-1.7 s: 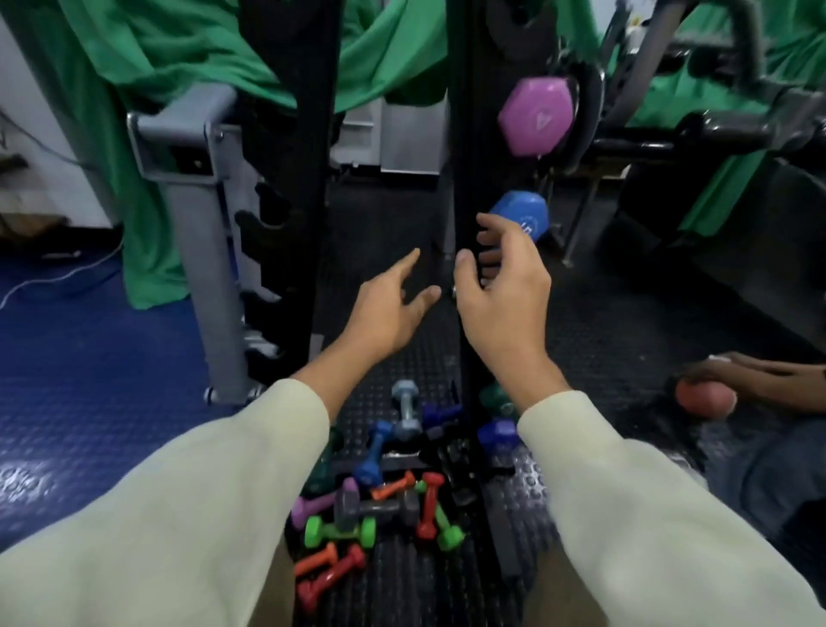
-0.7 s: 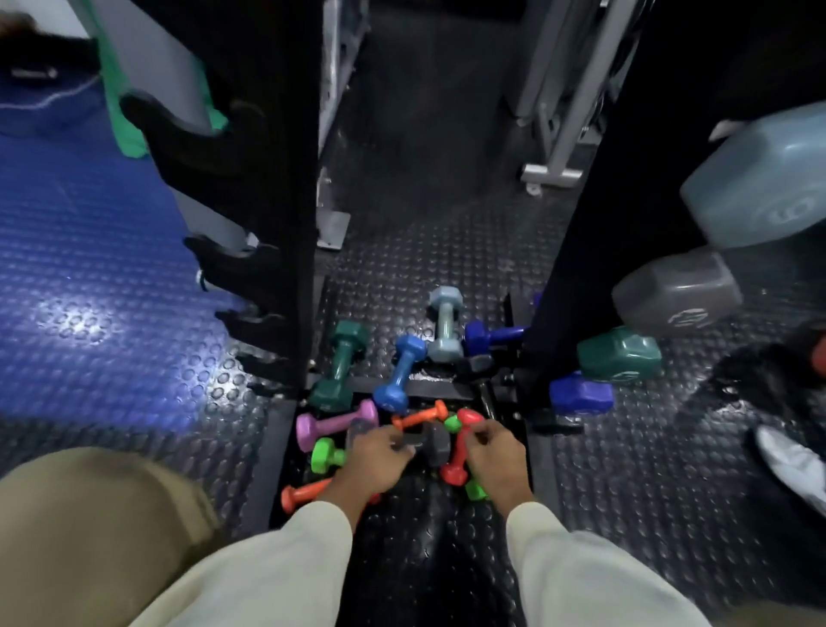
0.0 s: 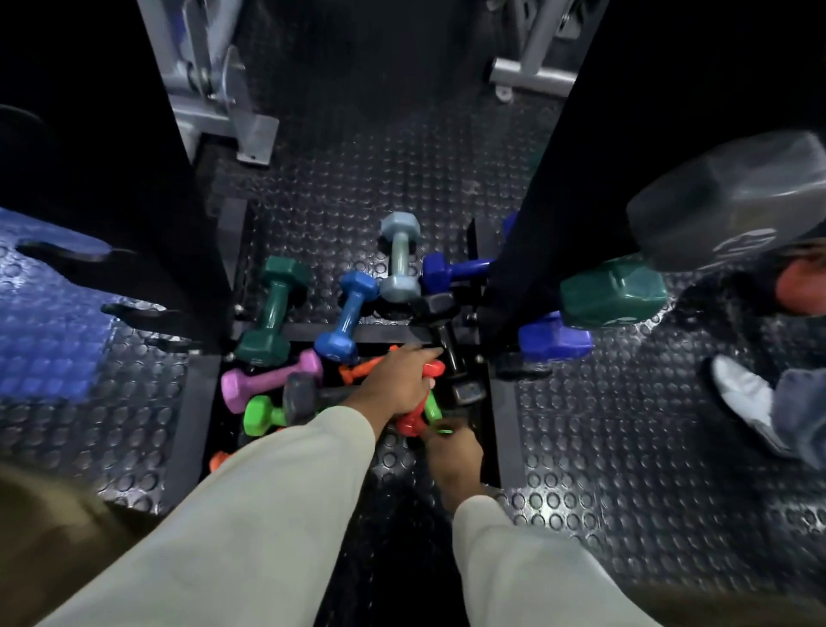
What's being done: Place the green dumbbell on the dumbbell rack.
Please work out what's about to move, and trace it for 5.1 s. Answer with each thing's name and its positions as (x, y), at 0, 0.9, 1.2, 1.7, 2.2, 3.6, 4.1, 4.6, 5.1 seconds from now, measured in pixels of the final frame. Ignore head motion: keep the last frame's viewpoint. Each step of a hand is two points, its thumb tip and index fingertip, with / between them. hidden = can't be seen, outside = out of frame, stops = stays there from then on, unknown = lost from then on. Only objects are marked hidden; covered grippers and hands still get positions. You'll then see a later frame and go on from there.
bright green dumbbell: (432, 408) (432, 408) (432, 408) (432, 408) (428, 399) (389, 241) hidden hidden hidden
red dumbbell: (419, 401) (403, 425) (383, 444) (374, 464) stops
left hand: (430, 379)/(439, 344) (391, 441)/(397, 402) (359, 479)/(368, 446) (352, 472)/(345, 453) (419, 370)/(410, 352) (359, 149)/(309, 148) unknown
right hand: (418, 423)/(427, 429) (416, 439)/(415, 424) (397, 434)/(409, 438) (397, 453)/(403, 453) (439, 421)/(443, 422) (418, 278)/(438, 266) unknown

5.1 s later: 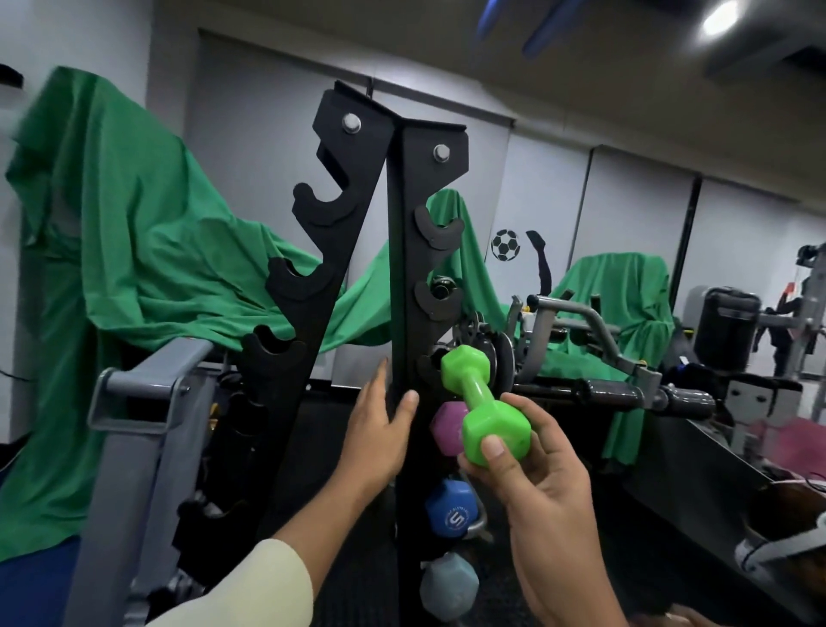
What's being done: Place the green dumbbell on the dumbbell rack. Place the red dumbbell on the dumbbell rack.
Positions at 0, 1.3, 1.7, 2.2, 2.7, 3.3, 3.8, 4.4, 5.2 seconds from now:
bright green dumbbell: (480, 401) (453, 357) (449, 354) (446, 357) (449, 357) stops
left hand: (411, 391)/(384, 357) (424, 394)/(394, 348) (423, 395)/(400, 348) (423, 397)/(398, 352) (423, 399)/(396, 352) (359, 536)/(352, 506) outside outside outside
right hand: (487, 434)/(502, 400) (446, 351)/(450, 338) (431, 357)/(451, 330) (430, 356)/(451, 326) (424, 367)/(459, 325) (394, 515)/(402, 492) outside outside outside

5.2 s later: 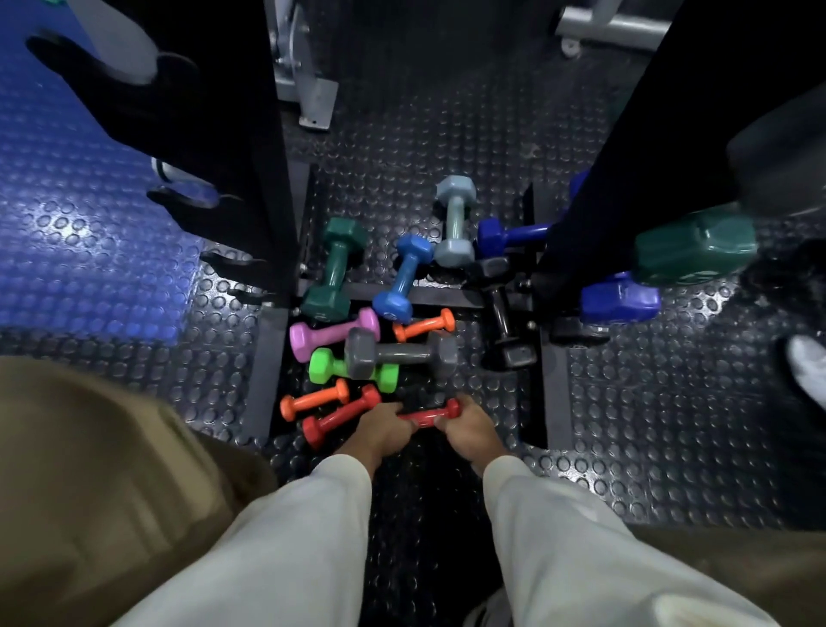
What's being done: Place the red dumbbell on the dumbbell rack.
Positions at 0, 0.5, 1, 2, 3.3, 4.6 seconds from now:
red dumbbell: (425, 416) (442, 387) (446, 271) hidden hidden hidden
left hand: (419, 423)/(412, 413) (436, 383)/(422, 376) (445, 256)/(410, 247) unknown
right hand: (438, 422)/(444, 408) (452, 378)/(468, 378) (493, 264)/(483, 258) unknown

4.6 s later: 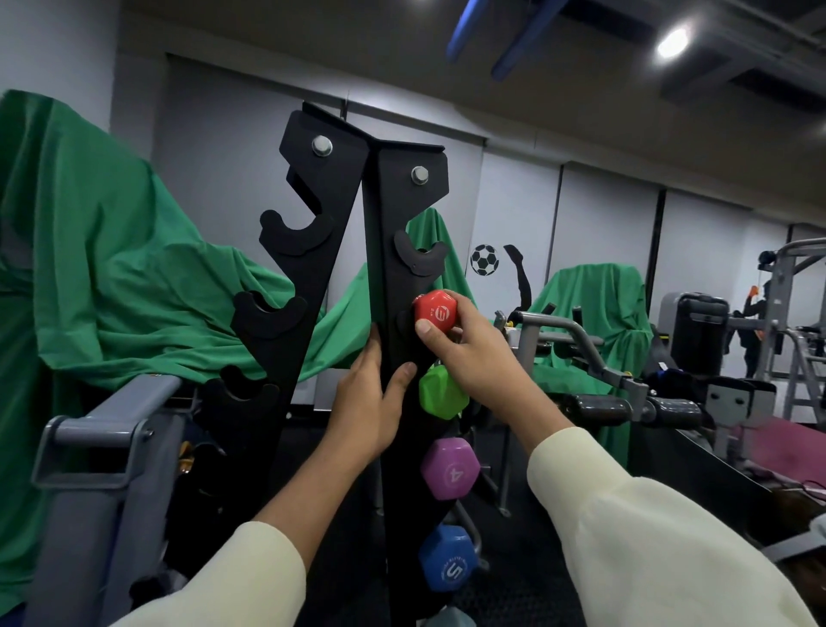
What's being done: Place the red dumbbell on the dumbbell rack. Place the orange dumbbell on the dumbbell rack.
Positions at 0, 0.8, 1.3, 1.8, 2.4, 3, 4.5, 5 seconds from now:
left hand: (414, 361)/(382, 320) (403, 375)/(375, 327) (393, 402)/(378, 347) (348, 576)/(351, 514) outside outside outside outside
right hand: (414, 323)/(434, 297) (413, 309)/(425, 282) (426, 362)/(430, 299) (400, 566)/(395, 534) outside outside outside outside

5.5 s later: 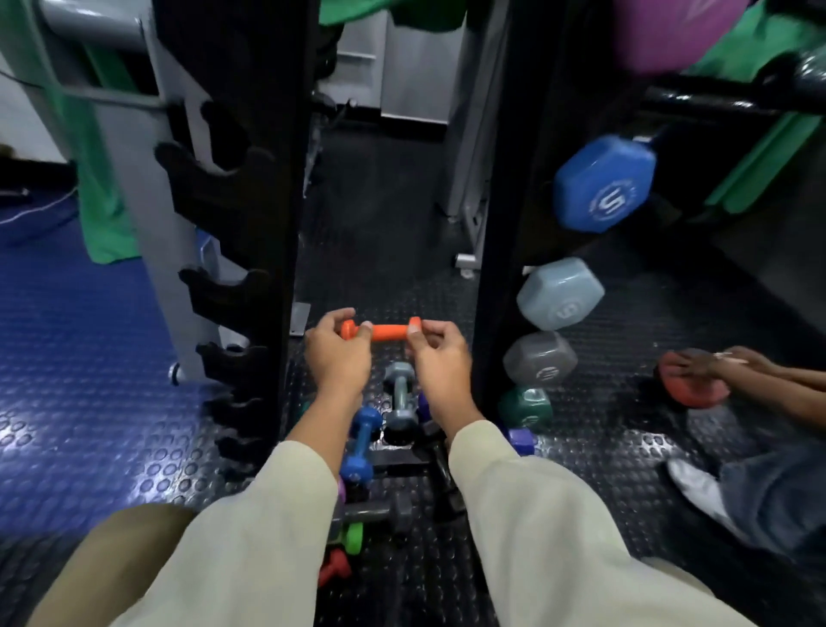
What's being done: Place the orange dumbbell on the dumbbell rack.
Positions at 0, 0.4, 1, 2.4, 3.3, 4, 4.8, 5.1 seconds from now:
orange dumbbell: (382, 331) (402, 239) outside hidden hidden hidden hidden hidden
left hand: (370, 321)/(359, 310) (377, 225)/(358, 207) outside outside outside outside outside outside
right hand: (412, 319)/(416, 327) (447, 220)/(454, 229) unknown

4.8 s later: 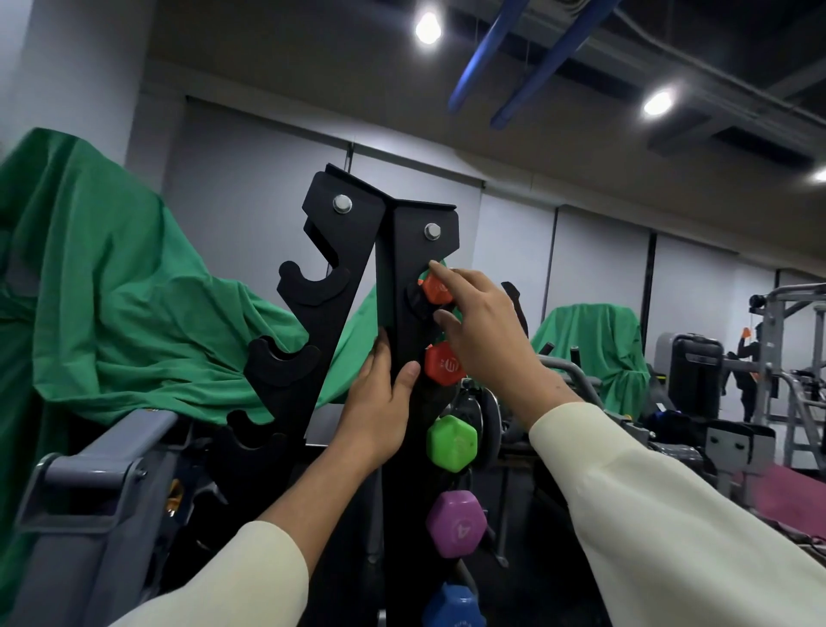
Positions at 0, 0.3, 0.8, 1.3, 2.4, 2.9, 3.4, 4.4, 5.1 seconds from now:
left hand: (410, 360)/(385, 325) (414, 358)/(387, 325) (414, 357)/(387, 325) (410, 369)/(380, 330) outside outside outside outside outside
right hand: (441, 314)/(436, 262) (438, 302)/(440, 264) (428, 305)/(448, 268) (434, 318)/(457, 277) outside outside outside outside outside

